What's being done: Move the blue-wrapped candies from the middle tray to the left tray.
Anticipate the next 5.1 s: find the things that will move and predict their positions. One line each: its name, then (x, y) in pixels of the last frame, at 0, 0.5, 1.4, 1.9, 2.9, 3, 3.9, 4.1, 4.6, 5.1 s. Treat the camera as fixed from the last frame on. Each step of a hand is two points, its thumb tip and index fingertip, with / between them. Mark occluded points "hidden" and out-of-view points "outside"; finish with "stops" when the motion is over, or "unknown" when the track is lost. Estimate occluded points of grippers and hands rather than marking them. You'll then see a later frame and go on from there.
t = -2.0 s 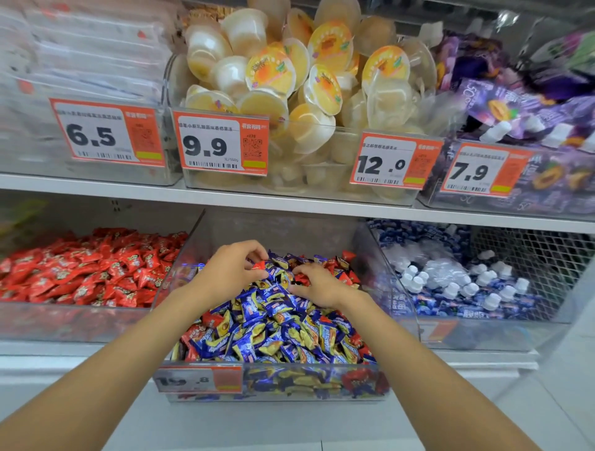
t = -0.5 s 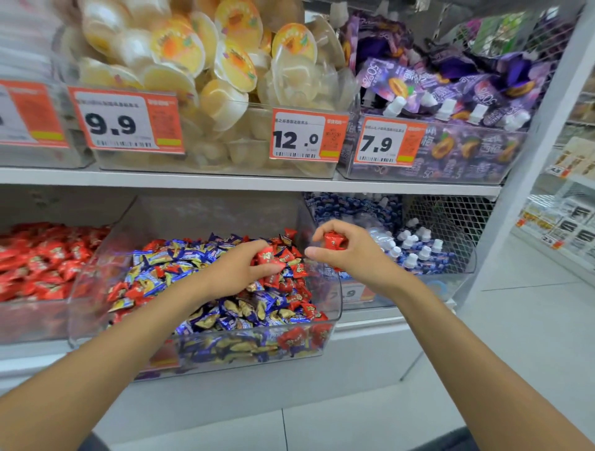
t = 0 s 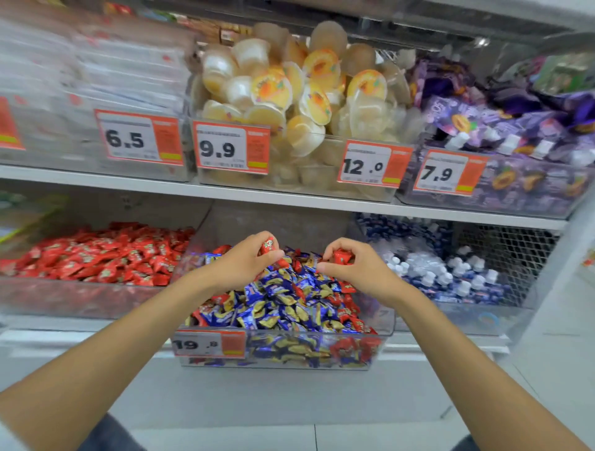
bunch of red-wrapped candies: (269, 247) (155, 231) (215, 247) (248, 272) (196, 232) (185, 234) (44, 231) (54, 229) hidden hidden
bunch of red-wrapped candies: (341, 257) (212, 288) (297, 242) (298, 254) (273, 253) (274, 257) (158, 233) (130, 231) hidden hidden
left hand: (283, 250)/(276, 257) (174, 231)/(167, 237) (231, 251)/(233, 252) (255, 280)/(249, 280) (211, 234)/(208, 239) (201, 236)/(197, 240) (65, 233)/(57, 238) (79, 232)/(74, 219) (212, 249)/(216, 225) (357, 286)/(354, 269)
right hand: (315, 266)/(324, 262) (198, 304)/(196, 277) (281, 243)/(283, 247) (278, 258)/(285, 262) (264, 253)/(266, 254) (266, 261)/(265, 257) (144, 243)/(143, 234) (117, 248)/(117, 222) (328, 270)/(328, 261) (373, 295)/(373, 270)

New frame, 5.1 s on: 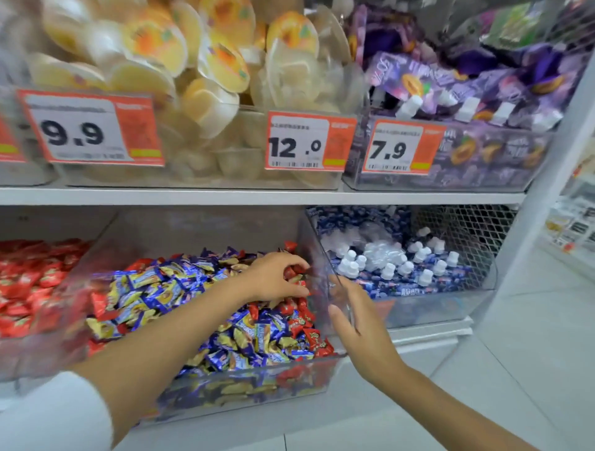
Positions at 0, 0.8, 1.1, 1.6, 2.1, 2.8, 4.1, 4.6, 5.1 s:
bunch of red-wrapped candies: (293, 272) (182, 255) (171, 264) (210, 280) (167, 262) (240, 258) (289, 277) (300, 297) (316, 331)
bunch of red-wrapped candies: hidden hidden (254, 287) (249, 279) (259, 306) (272, 254) (366, 285) (369, 290) (367, 290)
left hand: (310, 291)/(307, 269) (194, 271)/(201, 257) (188, 272)/(187, 266) (218, 290)/(213, 277) (187, 266)/(184, 267) (251, 267)/(255, 261) (306, 279)/(299, 285) (314, 308)/(302, 306) (326, 348)/(308, 339)
right hand: (326, 305)/(325, 273) (277, 278)/(258, 271) (243, 301)/(242, 288) (241, 290)/(239, 285) (250, 313)/(263, 315) (259, 256)/(261, 265) (337, 282)/(352, 297) (339, 287)/(352, 302) (339, 288)/(349, 302)

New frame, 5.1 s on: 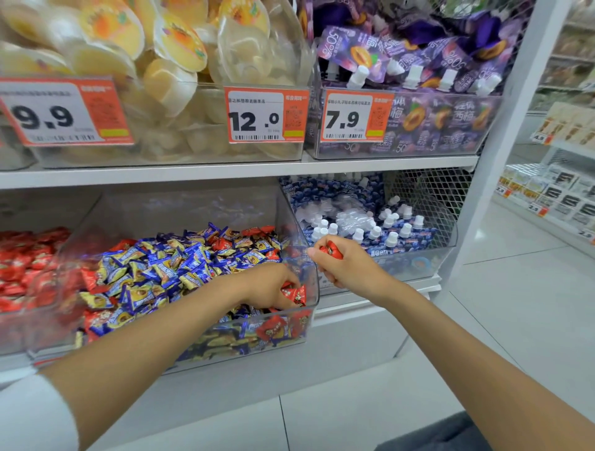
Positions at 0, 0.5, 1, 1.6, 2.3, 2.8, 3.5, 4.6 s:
bunch of red-wrapped candies: (291, 292) (193, 257) (176, 270) (54, 254) outside hidden hidden hidden
bunch of red-wrapped candies: (331, 249) (277, 249) (263, 292) (184, 257) hidden hidden hidden hidden
bunch of red-wrapped candies: hidden hidden hidden hidden hidden hidden (261, 236) (131, 251)
left hand: (301, 306)/(284, 299) (218, 268)/(209, 263) (199, 279)/(190, 279) (86, 260)/(76, 266) outside (197, 251)/(203, 239) (268, 246)/(257, 243) (153, 252)/(158, 247)
right hand: (306, 249)/(316, 261) (251, 268)/(262, 265) (264, 318)/(258, 315) (169, 270)/(168, 264) outside (287, 266)/(287, 237) (290, 280)/(285, 237) (210, 242)/(208, 238)

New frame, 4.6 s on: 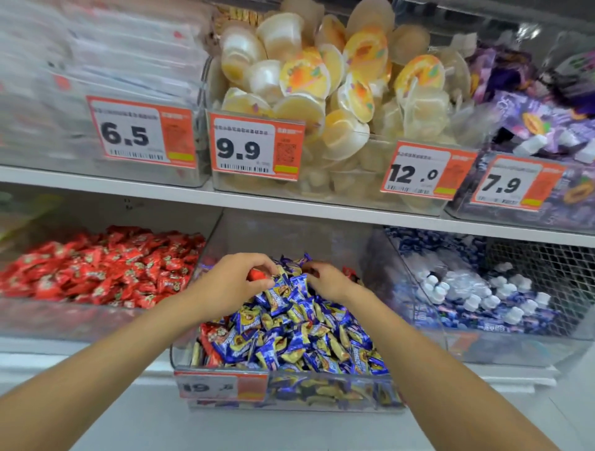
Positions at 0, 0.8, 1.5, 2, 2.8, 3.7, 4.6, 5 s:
bunch of red-wrapped candies: (258, 274) (309, 274) (342, 271) (278, 276) (351, 268) (260, 283) (97, 232) hidden
bunch of red-wrapped candies: hidden (430, 278) (448, 301) (328, 275) (448, 289) hidden (229, 253) hidden
left hand: (276, 279)/(281, 275) (330, 278)/(332, 277) (351, 284)/(350, 276) (293, 287)/(295, 285) (359, 271)/(359, 267) (277, 291)/(279, 282) (120, 228)/(107, 238) (116, 234)/(125, 220)
right hand: (307, 273)/(302, 267) (411, 282)/(418, 280) (414, 303)/(424, 290) (322, 279)/(319, 276) (419, 280)/(436, 299) (307, 321)/(305, 324) (208, 246)/(215, 261) (178, 230)/(172, 220)

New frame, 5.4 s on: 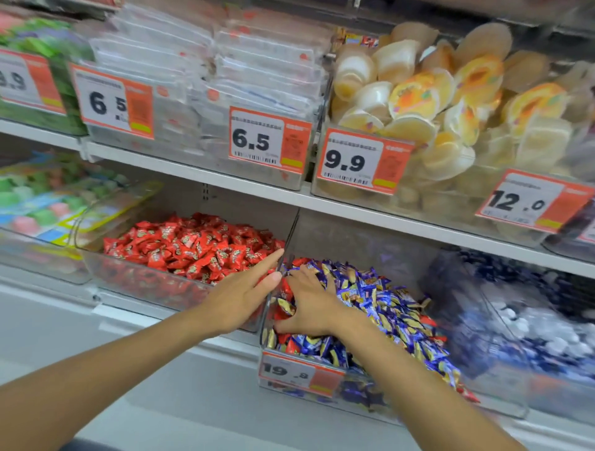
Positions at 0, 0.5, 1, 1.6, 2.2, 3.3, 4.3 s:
bunch of red-wrapped candies: hidden hidden hidden (450, 297) (443, 301) (426, 310) (388, 288)
bunch of red-wrapped candies: hidden hidden hidden hidden (377, 299) (359, 304) (335, 299)
left hand: (278, 273)/(286, 249) (280, 277)/(288, 247) (280, 273)/(288, 248) (369, 300)/(376, 277) (387, 308)/(376, 300) (373, 317)/(380, 312) (354, 317)/(344, 313)
right hand: (274, 326)/(284, 276) (364, 309)/(371, 275) (316, 302)/(318, 282) (434, 294)/(423, 287) (423, 296)/(427, 304) (412, 317)/(415, 311) (372, 291)/(373, 286)

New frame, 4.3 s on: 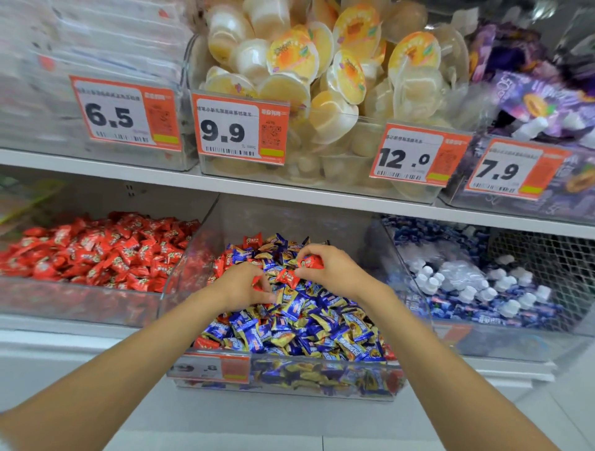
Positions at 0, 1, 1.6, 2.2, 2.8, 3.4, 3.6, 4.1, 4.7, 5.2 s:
bunch of red-wrapped candies: (310, 263) (298, 268) hidden hidden hidden hidden hidden hidden hidden hidden
bunch of red-wrapped candies: (259, 282) (211, 256) hidden hidden hidden hidden hidden hidden hidden hidden
bunch of red-wrapped candies: hidden hidden hidden hidden (333, 264) (289, 262) (285, 271) (319, 255) (328, 261) (331, 268)
bunch of red-wrapped candies: hidden hidden hidden hidden hidden (258, 285) (250, 277) (246, 275) (240, 294) (236, 274)
left hand: (279, 297)/(271, 295) (234, 263)/(226, 261) (88, 220)/(82, 204) (177, 262)/(191, 237) (237, 258)/(237, 220) (267, 293)/(256, 280) (263, 281)/(252, 270) (258, 280)/(261, 268) (248, 302)/(227, 303) (245, 276)/(248, 270)
right hand: (294, 269)/(296, 264) (282, 268)/(278, 266) (112, 225)/(131, 194) (201, 275)/(215, 258) (324, 266)/(325, 259) (273, 267)/(271, 258) (272, 282)/(284, 284) (298, 264)/(307, 267) (310, 263)/(312, 271) (302, 278)/(315, 278)

